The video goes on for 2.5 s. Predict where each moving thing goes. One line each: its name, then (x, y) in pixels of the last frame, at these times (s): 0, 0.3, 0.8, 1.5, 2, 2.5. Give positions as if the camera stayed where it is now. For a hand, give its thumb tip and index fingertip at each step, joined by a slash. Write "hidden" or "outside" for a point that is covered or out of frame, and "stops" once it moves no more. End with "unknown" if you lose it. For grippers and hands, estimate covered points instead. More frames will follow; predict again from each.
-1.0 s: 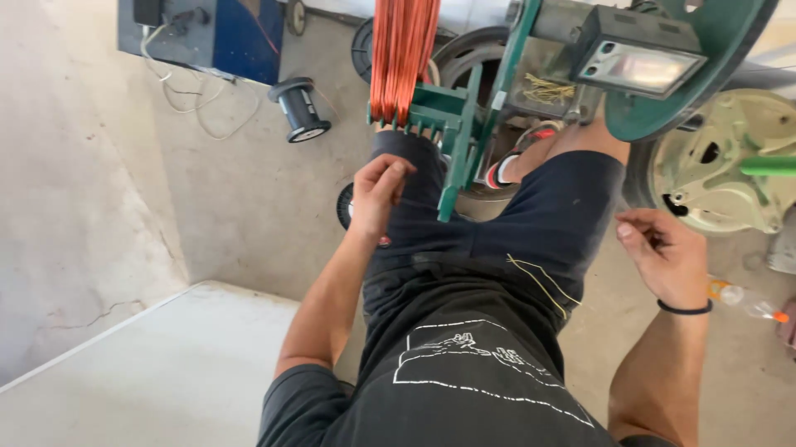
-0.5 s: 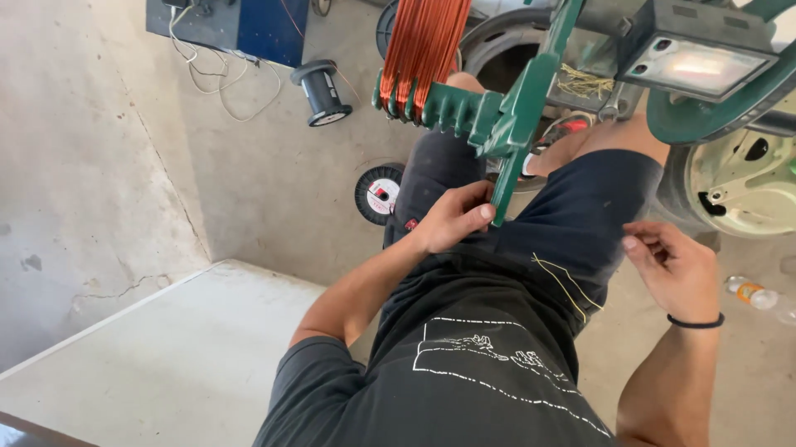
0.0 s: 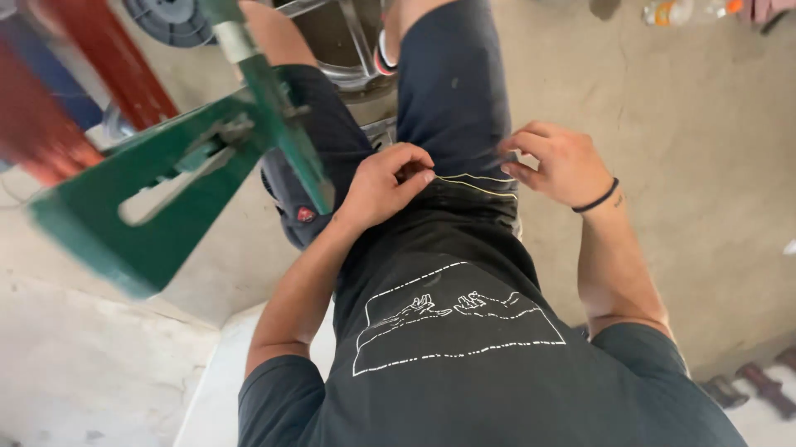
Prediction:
short yellow string: (475, 176) (478, 174) (481, 170) (252, 193) (140, 254) hidden
left hand: (431, 176)/(431, 164) (448, 180)/(451, 166) (505, 180)/(518, 129) (265, 190)/(266, 188) (183, 220)/(176, 215) unknown
right hand: (510, 168)/(508, 151) (496, 185)/(501, 179) (490, 177)/(506, 170) (481, 123)/(486, 124) (371, 258)/(363, 252) (343, 261)/(334, 256)

